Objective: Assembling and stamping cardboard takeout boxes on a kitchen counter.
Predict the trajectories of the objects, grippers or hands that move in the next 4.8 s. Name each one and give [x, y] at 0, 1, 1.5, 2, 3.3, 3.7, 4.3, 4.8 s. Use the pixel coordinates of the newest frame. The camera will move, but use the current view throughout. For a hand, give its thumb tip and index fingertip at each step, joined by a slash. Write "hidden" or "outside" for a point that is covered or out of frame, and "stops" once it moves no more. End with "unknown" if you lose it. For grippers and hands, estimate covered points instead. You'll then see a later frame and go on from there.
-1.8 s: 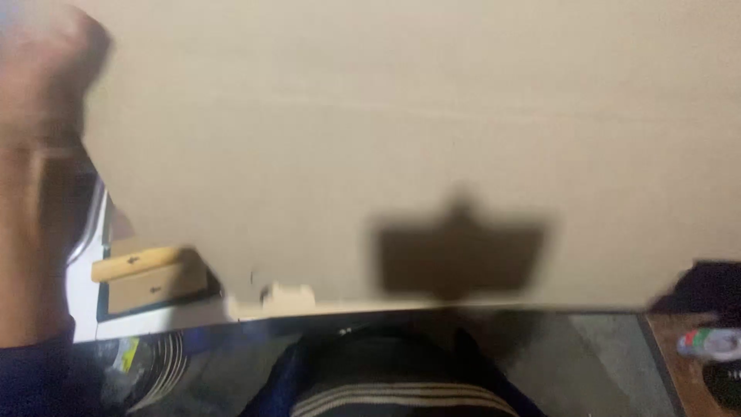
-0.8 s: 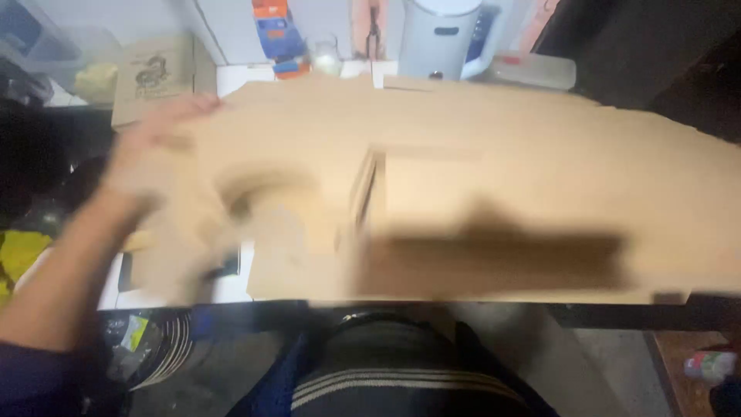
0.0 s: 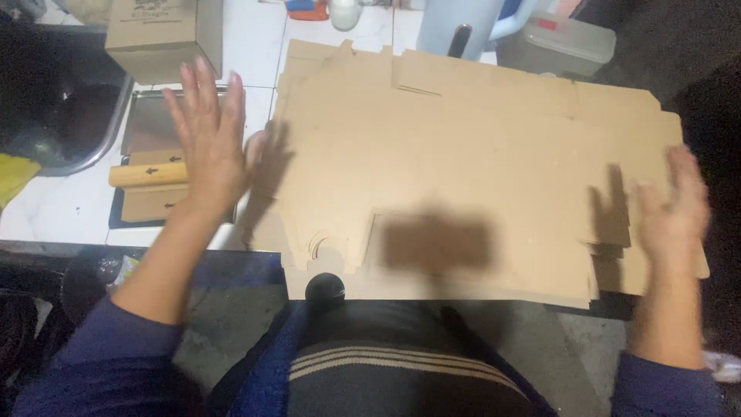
single flat cardboard box blank: hidden [449, 189] [477, 147] [491, 156] [242, 82] [67, 395] hidden hidden
left hand: [256, 135]/[246, 89] [317, 158]/[284, 139] [283, 147]/[275, 131] [277, 68]/[261, 54] unknown
right hand: [642, 187]/[671, 152] [597, 200]/[626, 202] [670, 196]/[673, 190] unknown

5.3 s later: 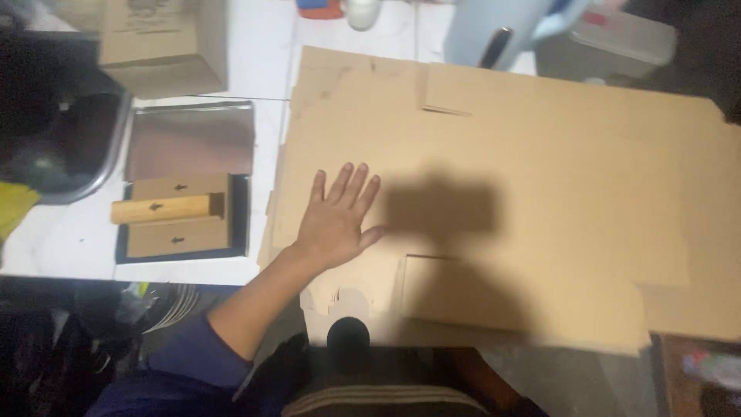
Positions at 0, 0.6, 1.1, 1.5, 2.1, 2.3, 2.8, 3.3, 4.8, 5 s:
wooden-handled stamp: [174, 213] [174, 213] [174, 213] [185, 222] [194, 221] [193, 222] [189, 221] [188, 218] [163, 216] [139, 200]
left hand: [387, 233]/[375, 178] [355, 295]/[355, 247] [341, 322]/[343, 269] [184, 246]/[166, 204] [182, 237]/[184, 206] [195, 218]/[183, 191] [211, 206]/[195, 196] [209, 201]/[199, 201] [148, 233]/[155, 206] [106, 222]/[124, 199]
right hand: [447, 342]/[441, 333] [437, 308]/[447, 266] [416, 259]/[444, 208] [416, 262]/[446, 212] [415, 263]/[444, 212] [414, 263]/[445, 213] [416, 262]/[438, 211] [412, 264]/[440, 215] [403, 265]/[433, 220] [402, 258]/[426, 214]

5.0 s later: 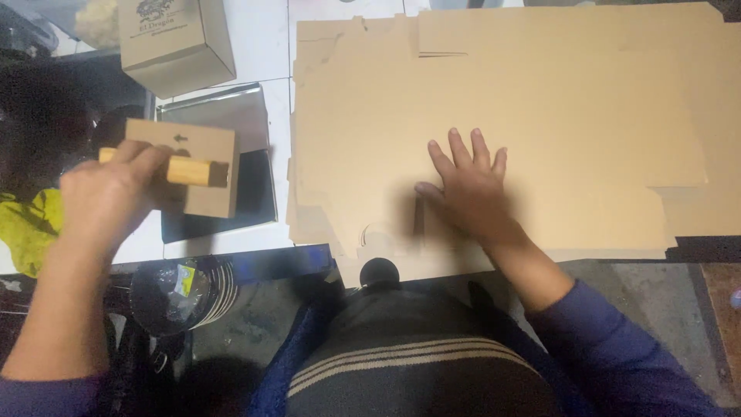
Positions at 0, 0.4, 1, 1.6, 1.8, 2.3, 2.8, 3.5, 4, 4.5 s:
wooden-handled stamp: [176, 168] [247, 165] [368, 82] [359, 109] [361, 109] [361, 112] [372, 119] [384, 120] [553, 31] [205, 176]
left hand: [153, 181]/[165, 160] [219, 168]/[241, 146] [351, 54]/[360, 35] [262, 91]/[310, 101] [261, 91]/[310, 101] [276, 77]/[310, 76] [421, 67]/[407, 96] [425, 55]/[424, 60] outside [15, 199]/[47, 175]
right hand: [417, 189]/[434, 144] [405, 145]/[410, 121] [357, 105]/[404, 4] [350, 127]/[382, 74] [346, 131]/[381, 78] [353, 134]/[384, 82] [360, 138]/[380, 138] [369, 139]/[385, 128] [439, 58]/[450, 38] [230, 196]/[219, 162]

